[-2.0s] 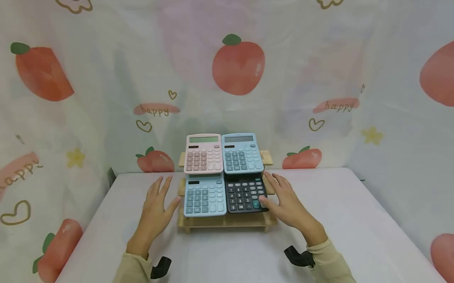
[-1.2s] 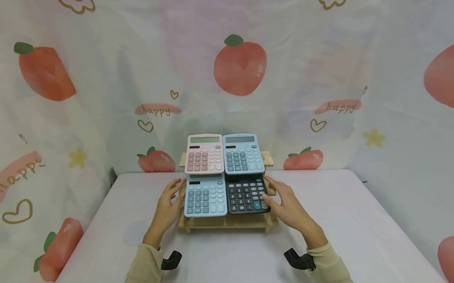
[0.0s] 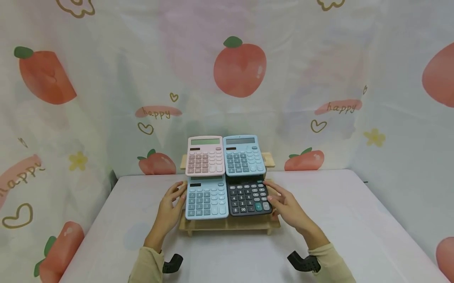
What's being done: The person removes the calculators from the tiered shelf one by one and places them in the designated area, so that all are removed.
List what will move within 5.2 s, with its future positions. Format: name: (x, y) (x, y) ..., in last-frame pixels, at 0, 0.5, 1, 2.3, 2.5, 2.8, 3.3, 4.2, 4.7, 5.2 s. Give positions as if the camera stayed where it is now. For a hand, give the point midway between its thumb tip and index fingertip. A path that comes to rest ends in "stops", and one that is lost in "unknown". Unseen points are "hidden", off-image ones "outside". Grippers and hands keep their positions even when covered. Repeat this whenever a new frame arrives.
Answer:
black calculator: (248, 196) (251, 195) (257, 195) (290, 190) (292, 191) (295, 189) (301, 182) (294, 191) stops
right hand: (273, 188) (275, 188) (281, 189) (315, 186) (318, 186) (320, 185) (327, 180) (318, 192) stops

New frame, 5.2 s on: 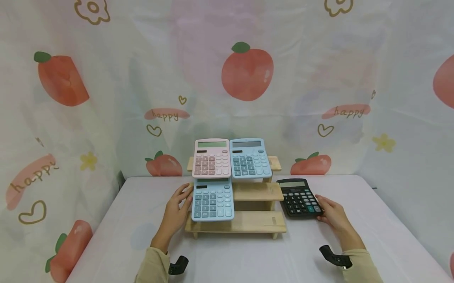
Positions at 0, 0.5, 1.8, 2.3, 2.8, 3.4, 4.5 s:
right hand: (325, 195) (325, 194) (315, 182) (299, 184) (285, 188) (272, 194) (247, 200)

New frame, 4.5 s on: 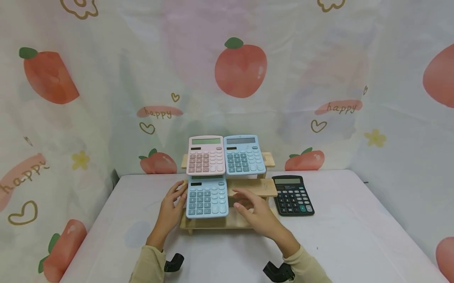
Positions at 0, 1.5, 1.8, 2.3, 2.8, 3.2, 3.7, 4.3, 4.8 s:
light blue calculator: (207, 197) (207, 197) (208, 196) (210, 197) (215, 199) (224, 201) (232, 203) (248, 206) (264, 206)
right hand: (241, 196) (234, 196) (235, 197) (237, 196) (242, 197) (250, 199) (258, 203) (275, 204) (292, 204)

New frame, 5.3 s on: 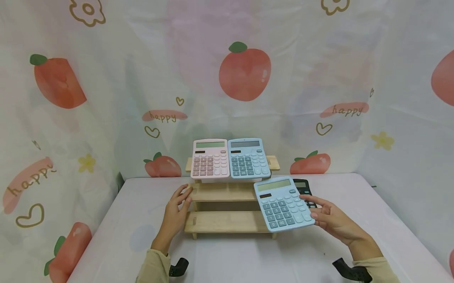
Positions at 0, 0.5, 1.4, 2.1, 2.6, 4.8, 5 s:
light blue calculator: (283, 204) (292, 202) (306, 191) (318, 185) (328, 189) (334, 198) (334, 198)
right hand: (312, 205) (320, 203) (333, 194) (346, 189) (355, 193) (366, 199) (366, 198)

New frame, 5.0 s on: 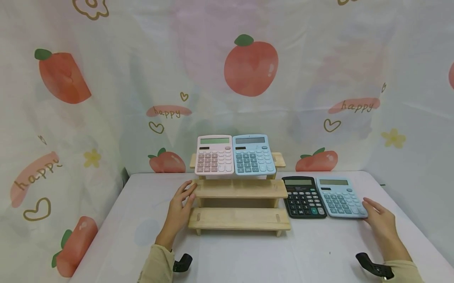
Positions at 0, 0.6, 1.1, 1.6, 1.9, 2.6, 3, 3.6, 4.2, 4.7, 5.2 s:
right hand: (374, 198) (374, 195) (364, 189) (346, 186) (336, 186) (319, 184) (302, 175) (286, 165) (276, 162) (278, 162) (281, 164)

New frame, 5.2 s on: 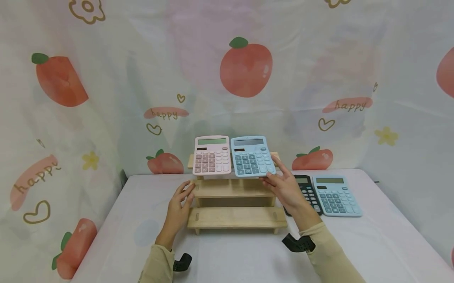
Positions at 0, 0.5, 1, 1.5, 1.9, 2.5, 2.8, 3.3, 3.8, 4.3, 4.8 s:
light blue calculator: (253, 156) (259, 160) (263, 165) (271, 172) (277, 179) (289, 190) (293, 193) (303, 198) (310, 208) (316, 216) (316, 227)
right hand: (277, 163) (284, 167) (289, 172) (298, 179) (304, 186) (318, 197) (322, 200) (334, 207) (340, 216) (345, 224) (346, 237)

